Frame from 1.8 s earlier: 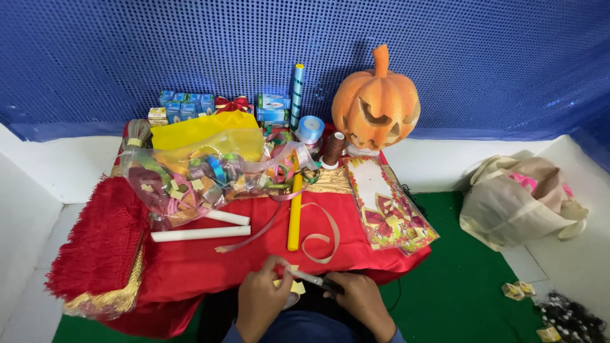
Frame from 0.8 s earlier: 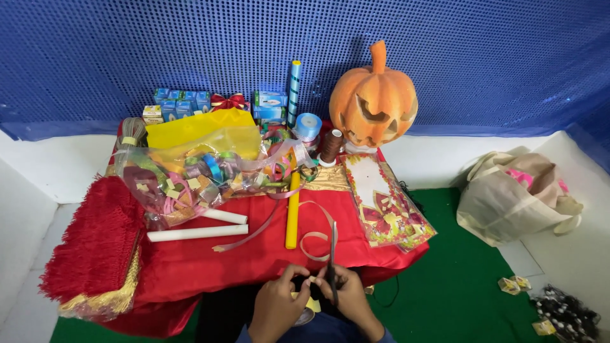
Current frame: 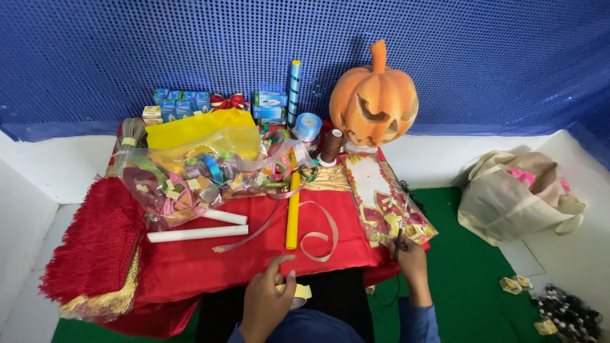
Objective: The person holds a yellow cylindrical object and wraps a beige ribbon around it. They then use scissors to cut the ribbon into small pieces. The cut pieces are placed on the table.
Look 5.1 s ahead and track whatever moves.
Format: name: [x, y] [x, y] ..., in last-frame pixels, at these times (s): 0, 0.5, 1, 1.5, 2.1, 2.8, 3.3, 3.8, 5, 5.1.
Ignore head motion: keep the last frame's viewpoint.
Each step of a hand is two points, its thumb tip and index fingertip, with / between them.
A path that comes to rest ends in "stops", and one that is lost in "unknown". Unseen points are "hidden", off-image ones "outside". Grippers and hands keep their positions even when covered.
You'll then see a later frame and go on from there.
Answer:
black-handled scissors: [400, 233] [391, 226] [395, 226] [325, 255] [315, 253] [329, 251] [334, 248] [343, 251] [319, 282] [319, 282]
roll of pale yellow ribbon tape: [297, 296] [291, 289] [285, 281] [286, 278] [289, 277] [299, 272] [301, 271] [296, 270] [291, 267] [291, 267]
left hand: [293, 275]/[293, 258] [284, 271]/[285, 256] [275, 269]/[273, 251] [279, 267]/[278, 252] [285, 267]/[287, 251] [292, 264]/[296, 240] [294, 266]/[298, 246] [299, 263]/[297, 260] [297, 259]/[294, 256] [297, 259]/[293, 255]
right hand: [388, 242]/[388, 245] [382, 240]/[388, 241] [382, 236]/[388, 238] [311, 271]/[311, 266] [302, 271]/[305, 273] [312, 269]/[314, 269] [317, 266]/[319, 267] [327, 267]/[324, 263] [322, 314]/[315, 302] [320, 313]/[314, 301]

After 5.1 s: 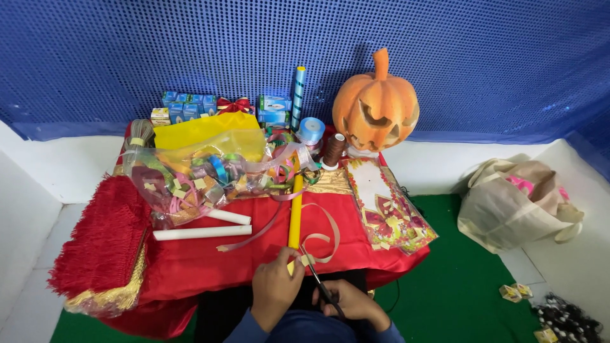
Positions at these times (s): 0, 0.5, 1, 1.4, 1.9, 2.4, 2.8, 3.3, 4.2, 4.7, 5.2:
roll of pale yellow ribbon tape: [293, 268] [292, 268] [292, 268] [292, 268] [292, 268] [292, 269] [293, 269] [291, 269] [285, 269] [297, 291] [293, 285]
small pale yellow ribbon piece: hidden hidden hidden hidden hidden hidden hidden hidden [308, 250] [296, 270] [295, 275]
left hand: [298, 260]/[295, 256] [298, 261]/[295, 257] [298, 261]/[294, 257] [298, 263]/[294, 259] [298, 262]/[294, 258] [300, 262]/[296, 260] [303, 263]/[299, 260] [303, 263]/[298, 261] [298, 260]/[295, 257] [295, 280]/[290, 262] [293, 273]/[289, 272]
right hand: [321, 314]/[314, 303] [323, 312]/[315, 304] [316, 309]/[316, 305] [329, 314]/[315, 307] [320, 309]/[318, 307] [326, 312]/[317, 304] [319, 312]/[318, 306] [327, 313]/[321, 307] [309, 304]/[321, 295] [318, 294]/[323, 278] [318, 298]/[323, 284]

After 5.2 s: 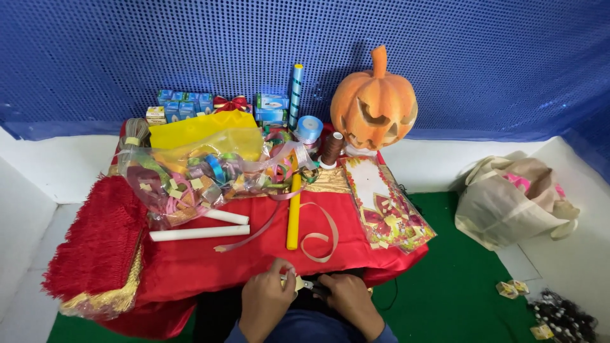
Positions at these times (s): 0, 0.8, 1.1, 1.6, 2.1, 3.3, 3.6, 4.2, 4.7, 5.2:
black-handled scissors: [311, 286] [311, 285] [328, 270] [333, 269] [334, 270] [379, 223] [376, 221] [382, 219] [332, 264] [329, 263]
roll of pale yellow ribbon tape: [292, 285] [289, 284] [291, 292] [305, 310] [304, 310] [304, 309] [304, 309] [303, 302] [293, 280] [295, 271]
small pale yellow ribbon piece: [294, 274] [295, 272] [295, 271] [311, 287] [312, 288] hidden hidden hidden hidden hidden
left hand: [292, 273]/[287, 272] [289, 275]/[286, 270] [290, 275]/[288, 269] [307, 290]/[305, 283] [308, 291]/[305, 285] [306, 288]/[305, 276] [307, 289]/[306, 276] [303, 282]/[302, 271] [283, 272]/[291, 254] [287, 264]/[290, 246]
right hand: [316, 297]/[322, 283] [317, 300]/[321, 283] [319, 285]/[325, 278] [314, 285]/[317, 282] [315, 284]/[317, 284] [381, 239]/[380, 239] [379, 238]/[378, 236] [380, 235]/[384, 238] [315, 286]/[316, 275] [311, 281]/[313, 275]

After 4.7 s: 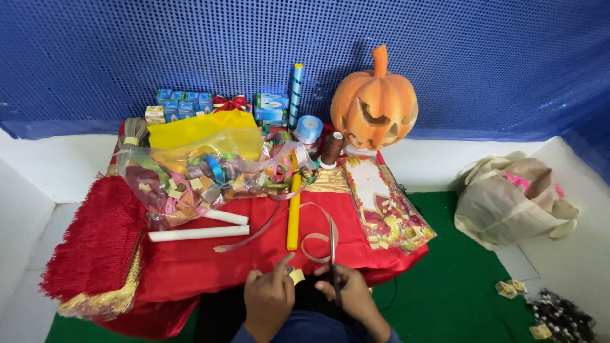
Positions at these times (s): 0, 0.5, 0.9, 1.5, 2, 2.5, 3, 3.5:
black-handled scissors: [333, 263] [329, 262] [324, 257] [329, 260] [335, 255] [336, 257] [333, 271] [317, 295]
roll of pale yellow ribbon tape: [294, 279] [295, 270] [297, 271] [301, 272] [303, 271] [306, 270] [297, 267] [290, 267]
left hand: [283, 271]/[291, 253] [287, 263]/[291, 245] [297, 279]/[295, 244] [301, 280]/[297, 247] [303, 279]/[301, 261] [303, 270]/[298, 270] [299, 264]/[294, 263] [295, 260]/[290, 258]
right hand: [316, 285]/[317, 274] [311, 280]/[313, 274] [307, 270]/[309, 270] [311, 272]/[313, 274] [316, 269]/[317, 269] [318, 270]/[319, 270] [319, 298]/[326, 290] [310, 324]/[313, 307]

